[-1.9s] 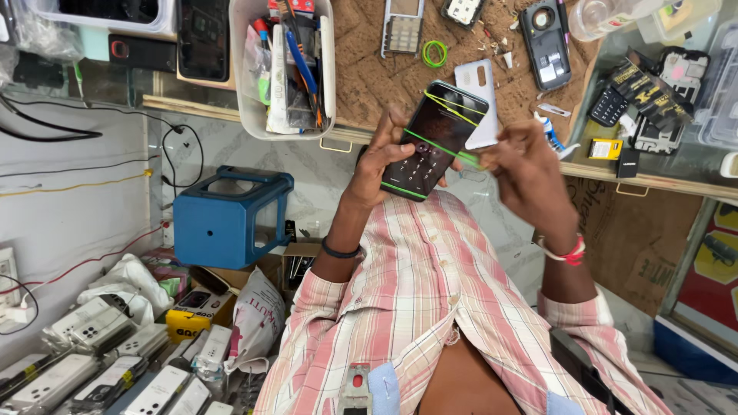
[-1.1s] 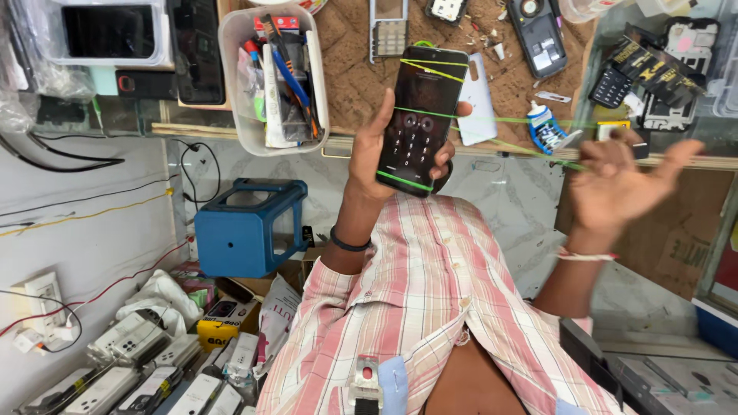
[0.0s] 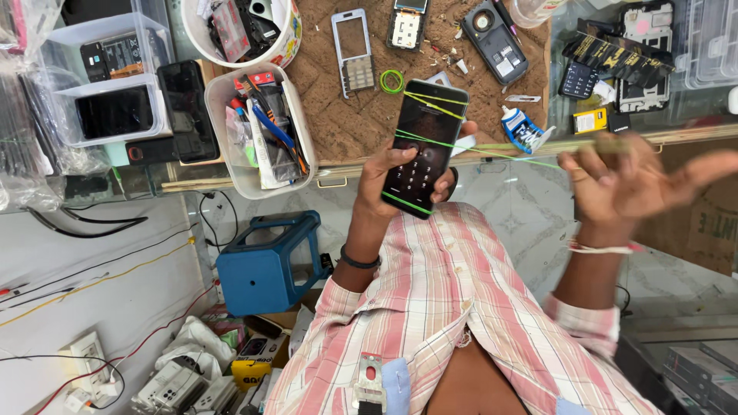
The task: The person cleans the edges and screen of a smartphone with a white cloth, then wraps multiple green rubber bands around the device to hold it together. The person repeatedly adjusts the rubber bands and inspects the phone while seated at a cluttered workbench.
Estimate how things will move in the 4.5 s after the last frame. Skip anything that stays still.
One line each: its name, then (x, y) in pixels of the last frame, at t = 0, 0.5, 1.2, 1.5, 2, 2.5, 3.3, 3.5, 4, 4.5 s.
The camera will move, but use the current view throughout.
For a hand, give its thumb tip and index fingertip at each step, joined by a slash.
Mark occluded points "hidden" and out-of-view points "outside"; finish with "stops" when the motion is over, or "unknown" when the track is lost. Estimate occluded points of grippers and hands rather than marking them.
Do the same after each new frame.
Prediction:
black smartphone: (424, 148) (467, 112) (465, 136) (440, 149) (447, 157) (449, 168) (453, 174) (447, 177) (443, 179) (415, 162)
green rubber band: (473, 150) (457, 124) (452, 152) (443, 139) (450, 145) (452, 158) (458, 168) (451, 172) (447, 172) (416, 151)
yellow rubber band: (435, 103) (481, 94) (478, 117) (456, 106) (462, 114) (465, 128) (473, 137) (462, 141) (477, 144) (476, 133)
left hand: (405, 150)/(446, 117) (459, 148)/(454, 102) (466, 168)/(468, 125) (407, 123)/(465, 139) (416, 125)/(470, 149) (418, 137)/(475, 160) (427, 153)/(472, 154) (427, 141)/(473, 138) (421, 129)/(465, 118) (385, 109)/(429, 87)
right hand: (731, 167)/(618, 156) (460, 154)/(463, 140) (461, 147)/(462, 125) (479, 160)/(492, 116) (483, 156)/(494, 129) (495, 148)/(507, 136) (493, 146)/(512, 142) (481, 156)/(499, 153) (517, 162)/(532, 151) (553, 185)/(565, 158)

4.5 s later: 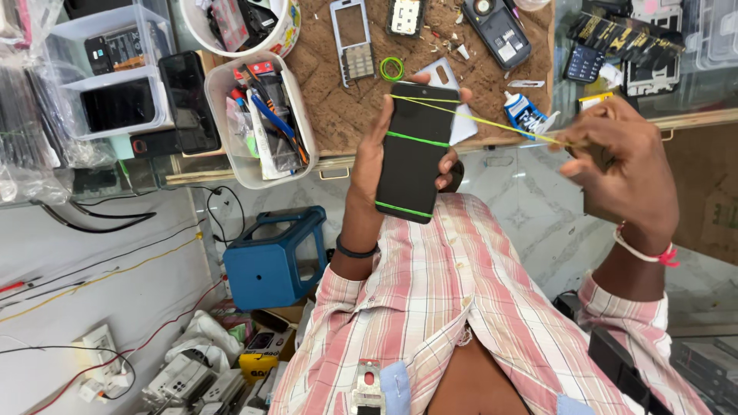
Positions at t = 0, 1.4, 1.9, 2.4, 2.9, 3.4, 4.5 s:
black smartphone: (416, 151) (461, 138) (454, 170) (454, 140) (448, 160) (423, 147) (476, 128)
green rubber band: (417, 139) hidden (458, 167) (450, 158) (441, 149) (432, 139) hidden
yellow rubber band: (479, 120) (475, 124) (473, 138) (460, 132) (459, 122) (468, 111) (485, 115)
left hand: (385, 97)/(429, 74) (476, 138)/(482, 102) (448, 140)/(474, 137) (463, 148)/(470, 112) (454, 155)/(479, 93) (412, 133)/(450, 80) (477, 144)/(487, 96)
right hand: (558, 171)/(571, 144) (501, 121)/(499, 110) (505, 124)/(507, 112) (472, 147)/(471, 123) (473, 123)/(484, 120) (509, 138)/(542, 139) (492, 146)/(483, 133)

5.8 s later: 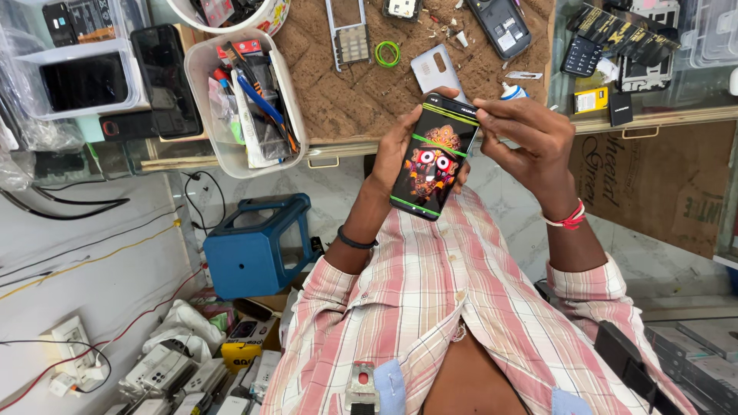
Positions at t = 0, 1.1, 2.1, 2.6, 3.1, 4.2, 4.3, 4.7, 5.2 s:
black smartphone: (434, 157) (421, 163) (386, 139) (381, 146) (396, 139) (386, 155) (380, 164) (369, 174) (363, 173)
green rubber band: (438, 145) (421, 153) (377, 141) (380, 162) (398, 162) (396, 173) (386, 181) (373, 191) (366, 191)
yellow rubber band: (450, 114) (427, 122) (348, 146) (366, 188) (395, 191) (409, 197) (396, 207) (379, 216) (368, 215)
green rubber band: hidden hidden hidden hidden hidden hidden hidden (390, 55) (401, 29)
left hand: (417, 105)/(459, 91) (393, 121)/(430, 109) (312, 94)/(368, 83) (345, 101)/(410, 109) (345, 106)/(409, 90) (336, 134)/(382, 97) (333, 139)/(380, 110) (340, 156)/(376, 135) (342, 157)/(367, 132)
right hand: (483, 129)/(480, 113) (458, 134)/(463, 124) (419, 171)/(396, 107) (412, 150)/(370, 86) (411, 184)/(400, 128) (421, 131)/(455, 80) (442, 89)/(458, 58) (398, 76)/(394, 71) (410, 43)/(404, 41)

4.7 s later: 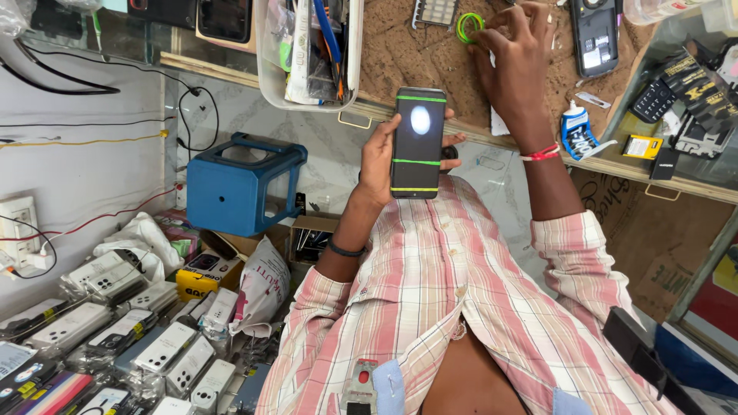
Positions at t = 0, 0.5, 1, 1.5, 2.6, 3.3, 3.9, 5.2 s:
black smartphone: (417, 143) (413, 140) (433, 138) (444, 140) (447, 122) (550, 116) (523, 129) (536, 133)
green rubber band: (416, 163) (410, 160) (421, 167) hidden (437, 144) (468, 148) (502, 153) (516, 156)
yellow rubber band: (414, 190) (403, 186) (397, 186) hidden (424, 172) (449, 172) (477, 172) (497, 183)
yellow rubber band: hidden (468, 20) (456, 55) (439, 133) (495, 120) (605, 81) (584, 141) (550, 117)
green rubber band: (473, 24) (493, 0) (514, 20) stops
left hand: (394, 114)/(438, 104) (398, 115)/(430, 97) (433, 154)/(443, 114) (449, 146)/(441, 115) (433, 74)/(479, 105) (530, 130)/(538, 112) (527, 123)/(546, 115) (515, 92)/(557, 112)
right hand: (481, 48)/(480, 41) (505, 17)/(499, 13) (473, 70)/(466, 68) (471, 130)/(446, 117) (536, 154)/(537, 142) (611, 173)/(601, 75) (701, 227)/(651, 208) (579, 141)/(596, 128)

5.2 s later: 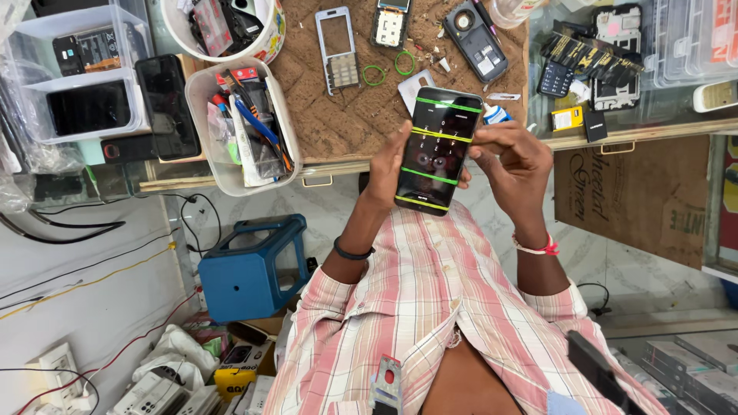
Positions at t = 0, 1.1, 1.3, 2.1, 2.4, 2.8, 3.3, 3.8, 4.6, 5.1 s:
black smartphone: (437, 151) (429, 159) (429, 165) (404, 150) (397, 159) (422, 157) (438, 171) (414, 170) (420, 169) (441, 99)
green rubber band: (429, 175) (425, 182) (421, 189) (391, 146) (393, 155) (422, 163) (438, 177) (413, 170) (420, 163) (441, 89)
yellow rubber band: (422, 203) (419, 208) (412, 214) (371, 125) (378, 131) (418, 137) (437, 150) (405, 138) (412, 132) (445, 51)
yellow rubber band: (442, 135) (431, 149) (432, 157) (416, 166) (409, 180) (427, 183) (440, 199) (423, 198) (427, 195) (435, 124)
left hand: (404, 126)/(448, 128) (399, 140)/(448, 137) (401, 133)/(448, 144) (338, 93)/(398, 102) (331, 100)/(402, 105) (335, 137)/(406, 97) (377, 161)/(417, 118) (359, 131)/(417, 111) (353, 126)/(405, 95) (369, 168)/(362, 144)
right hand: (472, 147)/(479, 132) (460, 145)/(463, 140) (480, 136)/(482, 114) (466, 128)/(424, 137) (442, 135)/(386, 144) (469, 137)/(404, 154) (488, 149)/(422, 155) (461, 159)/(392, 164) (479, 149)/(400, 155) (501, 88)/(427, 76)

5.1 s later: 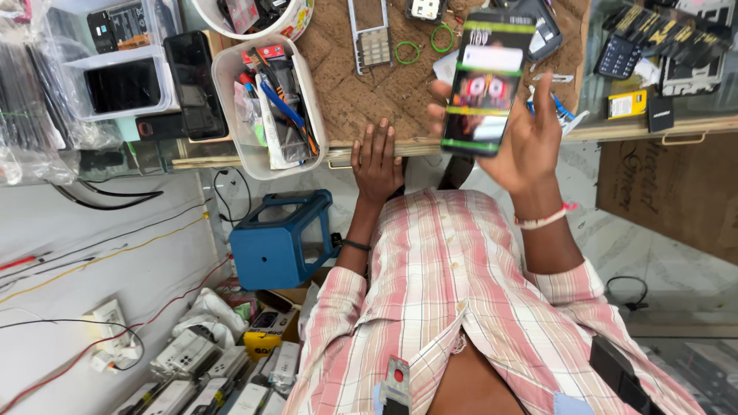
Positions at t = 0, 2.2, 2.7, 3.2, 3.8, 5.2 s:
green rubber band: (406, 52) hidden outside hidden hidden hidden
green rubber band: (442, 38) hidden outside hidden hidden hidden
opened keypad phone with screen: (426, 8) (426, 8) (426, 8) outside outside outside
left hand: (397, 151)/(392, 125) (440, 33)/(451, 22) outside outside (318, 146)/(313, 125) (269, 229)/(263, 228)

